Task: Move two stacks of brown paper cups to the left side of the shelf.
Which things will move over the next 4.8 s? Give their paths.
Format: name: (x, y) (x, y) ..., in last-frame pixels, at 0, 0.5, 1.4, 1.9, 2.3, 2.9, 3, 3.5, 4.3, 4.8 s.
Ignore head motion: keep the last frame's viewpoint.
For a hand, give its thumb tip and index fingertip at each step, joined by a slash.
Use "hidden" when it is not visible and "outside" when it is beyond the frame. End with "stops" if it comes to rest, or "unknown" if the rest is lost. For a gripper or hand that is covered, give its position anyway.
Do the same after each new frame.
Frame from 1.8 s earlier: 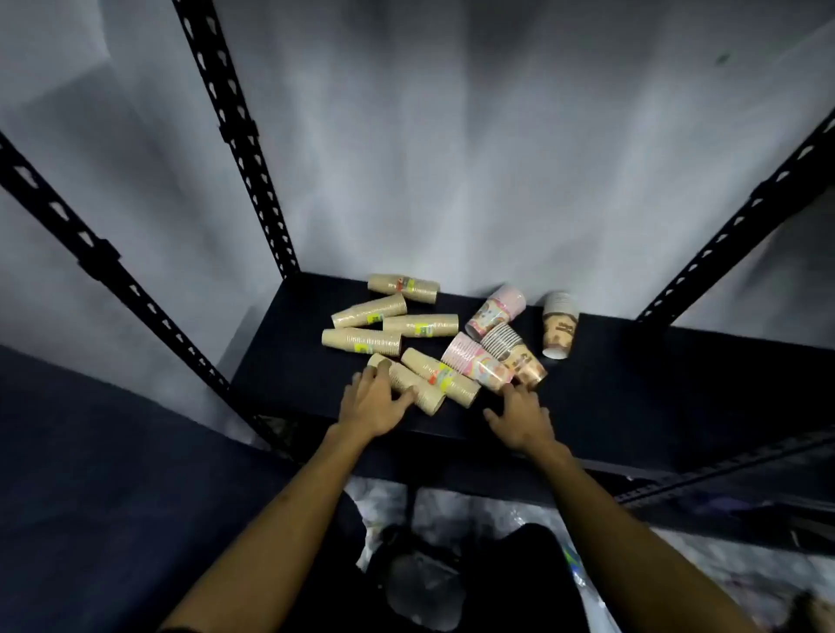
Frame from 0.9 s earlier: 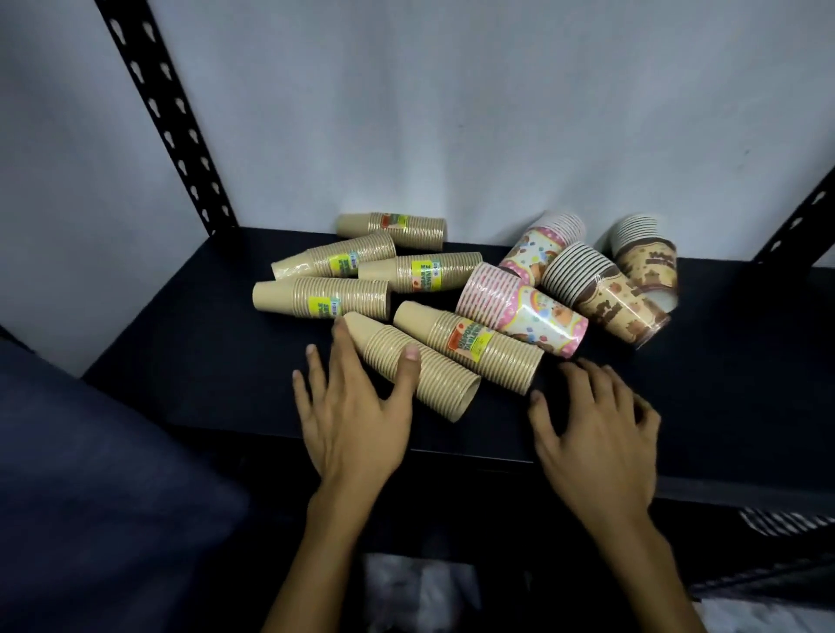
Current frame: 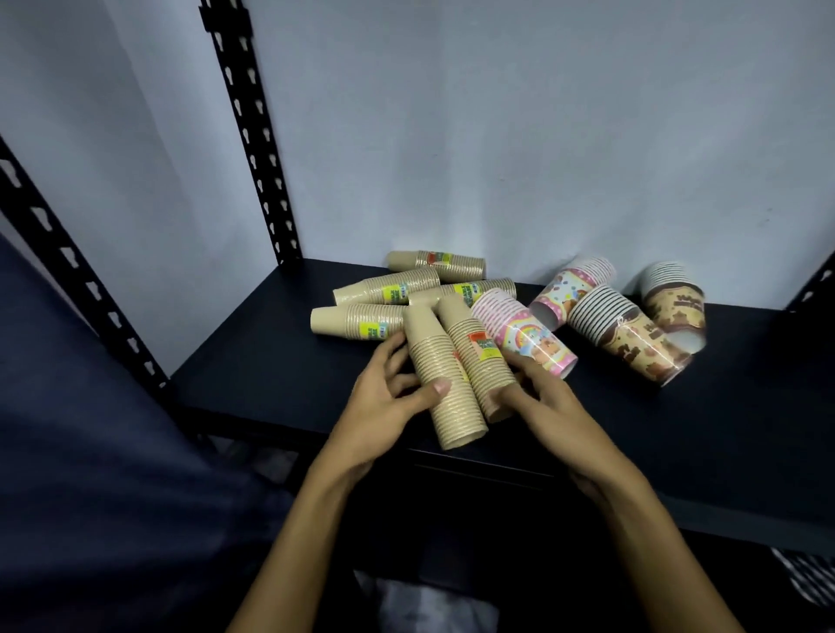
stack of small brown paper cups: (444, 376) (446, 350) (439, 329) (435, 328) (436, 330) (400, 336) (382, 339) (254, 338) (214, 320) (210, 318)
stack of small brown paper cups: (479, 356) (487, 334) (488, 336) (485, 337) (484, 336) (449, 336) (432, 336) (310, 327) (262, 306) (257, 303)
left hand: (446, 388)/(409, 332) (464, 360)/(441, 306) (457, 362)/(429, 323) (435, 367)/(420, 328) (433, 366)/(420, 324) (403, 374)/(382, 327) (387, 376)/(368, 325) (283, 380)/(242, 320) (243, 355)/(208, 335) (242, 353)/(200, 341)
right hand: (491, 392)/(484, 355) (468, 396)/(493, 336) (470, 390)/(495, 330) (466, 387)/(486, 343) (465, 384)/(486, 344) (427, 389)/(450, 349) (412, 388)/(434, 350) (301, 381)/(318, 340) (258, 355)/(269, 318) (247, 360)/(280, 321)

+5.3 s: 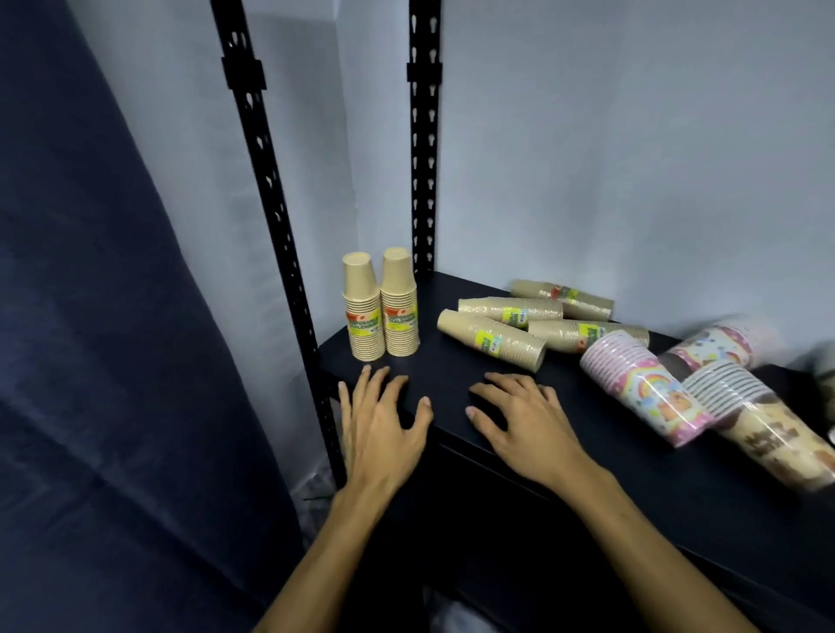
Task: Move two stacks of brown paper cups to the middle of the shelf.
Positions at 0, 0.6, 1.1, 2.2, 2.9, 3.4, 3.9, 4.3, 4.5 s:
stack of small brown paper cups: (492, 339) (500, 339) (510, 340) (523, 321) (508, 323) stops
stack of small brown paper cups: (583, 335) (583, 335) (567, 329) (558, 319) (549, 325) stops
left hand: (424, 398)/(404, 376) (496, 324)/(447, 304) (522, 329)/(476, 303) (525, 351)/(494, 290) (514, 368)/(502, 316) (517, 374)/(500, 320) (512, 369)/(497, 327) (523, 368)/(494, 323) (522, 368)/(493, 323)
right hand: (470, 404)/(470, 381) (570, 380)/(583, 347) (579, 359)/(565, 311) (561, 325)/(563, 296) (537, 358)/(545, 324) (541, 366)/(543, 332) (538, 363)/(547, 328) (532, 366)/(542, 328) (530, 367)/(542, 329)

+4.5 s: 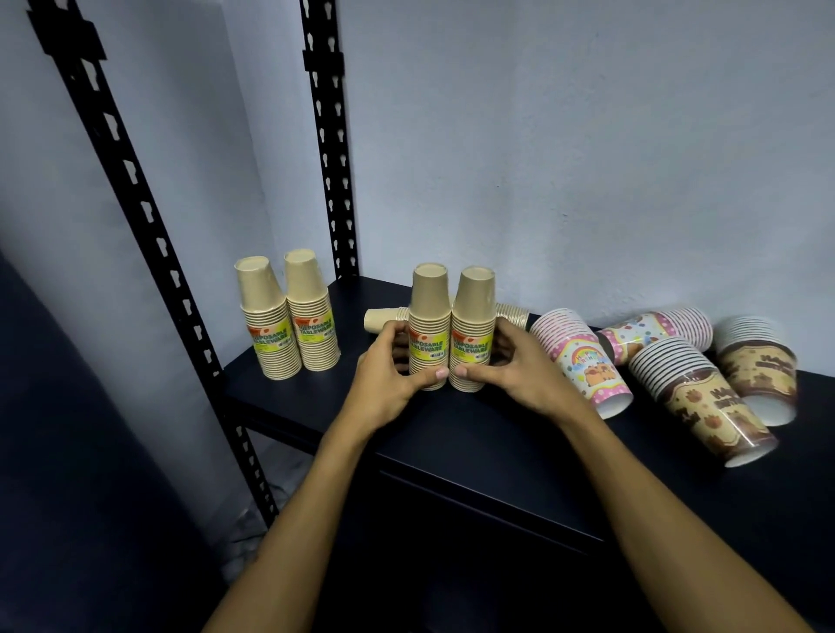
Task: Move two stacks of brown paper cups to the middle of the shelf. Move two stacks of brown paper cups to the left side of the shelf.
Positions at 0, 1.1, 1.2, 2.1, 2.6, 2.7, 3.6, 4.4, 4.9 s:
stack of small brown paper cups: (429, 326) (266, 344) (266, 343) (270, 338) stops
stack of small brown paper cups: (472, 329) (313, 337) (312, 334) (309, 331) (319, 322) stops
stack of small brown paper cups: (389, 320) (389, 320) (389, 320) (389, 320) (389, 320) (389, 320) (447, 309) (470, 282) (471, 289)
stack of small brown paper cups: (509, 315) (509, 315) (509, 315) (509, 315) (509, 315) (509, 315) (485, 307) (504, 278) (507, 290)
left hand: (449, 371)/(418, 326) (302, 388)/(261, 349) (300, 387)/(257, 348) (306, 388)/(256, 350) (338, 424)/(308, 392) (381, 423)/(367, 392) (457, 296)/(407, 289) (474, 317)/(457, 273) (468, 339)/(462, 299)
right hand: (457, 370)/(468, 329) (313, 380)/(334, 345) (313, 378)/(333, 343) (313, 377)/(330, 344) (412, 407)/(430, 379) (433, 405)/(452, 376) (491, 328)/(503, 309) (492, 321)/(507, 297) (492, 339)/(508, 301)

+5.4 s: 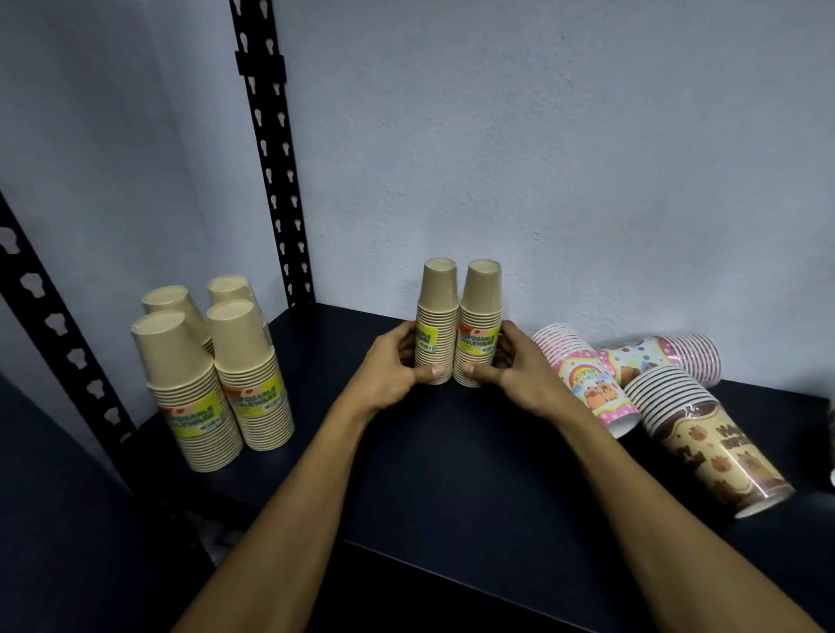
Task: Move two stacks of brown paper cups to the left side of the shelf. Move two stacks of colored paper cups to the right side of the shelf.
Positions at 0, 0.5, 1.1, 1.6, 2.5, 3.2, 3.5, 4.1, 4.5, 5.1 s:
stack of small brown paper cups: (437, 321) (436, 319) (435, 321) (425, 331) (256, 434) (182, 425) (201, 409) (211, 409) stops
stack of small brown paper cups: (479, 322) (478, 323) (477, 324) (469, 333) (322, 425) (255, 409) (265, 396) (276, 395) stops
left hand: (446, 375)/(431, 327) (455, 373)/(425, 325) (453, 373)/(426, 328) (448, 384)/(415, 338) (296, 500)/(246, 446) (235, 485)/(166, 407) (248, 465)/(182, 390) (240, 493)/(169, 468) (376, 523)/(360, 493) (560, 511)/(547, 471)
right hand: (465, 371)/(476, 332) (460, 371)/(475, 328) (466, 372)/(475, 336) (454, 385)/(472, 348) (304, 496)/(331, 432) (245, 473)/(272, 416) (258, 458)/(281, 402) (303, 472)/(337, 417) (432, 505)/(455, 452) (675, 576)/(696, 548)

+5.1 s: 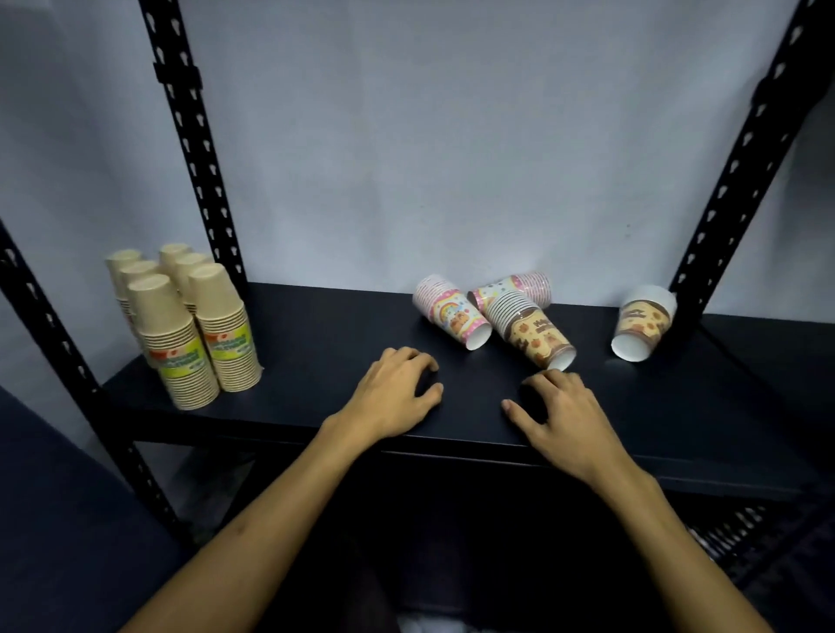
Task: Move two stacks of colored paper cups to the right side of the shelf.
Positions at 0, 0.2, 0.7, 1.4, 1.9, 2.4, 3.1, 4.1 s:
stack of pink rainbow paper cups: (453, 312) (453, 312) (468, 319) (538, 318) (545, 322) (543, 322) (544, 323) (587, 340)
stack of brown-patterned birthday paper cups: (531, 330) (531, 330) (541, 333) (596, 334) (599, 335) (601, 335) (602, 334) (655, 353)
left hand: (441, 385)/(434, 367) (445, 364)/(439, 343) (458, 338)/(477, 298) (558, 319)/(532, 289) (536, 357)/(530, 307) (546, 361)/(531, 309) (549, 362)/(536, 312) (601, 389)/(575, 334)
right hand: (506, 404)/(523, 393) (535, 403)/(557, 392) (546, 363)/(573, 338) (607, 313)/(621, 281) (573, 350)/(623, 319) (576, 361)/(615, 326) (573, 365)/(609, 324) (611, 387)/(667, 360)

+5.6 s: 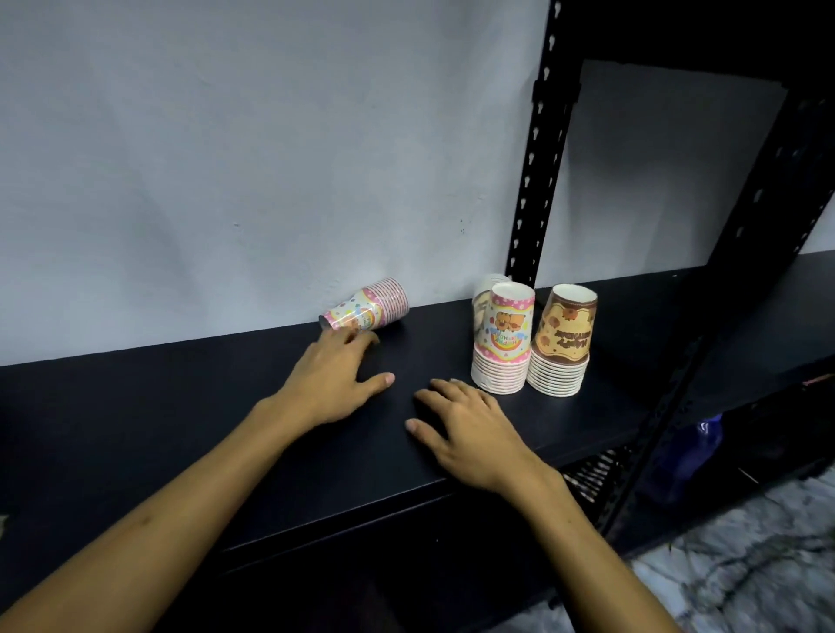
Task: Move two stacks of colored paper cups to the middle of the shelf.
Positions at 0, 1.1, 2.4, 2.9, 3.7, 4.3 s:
stack of pink rainbow paper cups: (365, 308) (361, 300) (330, 313) (330, 314) (335, 319) (337, 321)
stack of brown-patterned birthday paper cups: (484, 300) (482, 296) (383, 308) (377, 309) (386, 312) (388, 314)
left hand: (392, 375)/(374, 339) (359, 320)/(336, 289) (332, 314)/(323, 266) (352, 338)/(321, 302) (339, 347)/(318, 304) (347, 349)/(329, 314)
right hand: (408, 418)/(414, 388) (470, 294)/(501, 285) (382, 301)/(384, 298) (367, 347)/(403, 294) (364, 360)/(398, 317) (375, 360)/(400, 314)

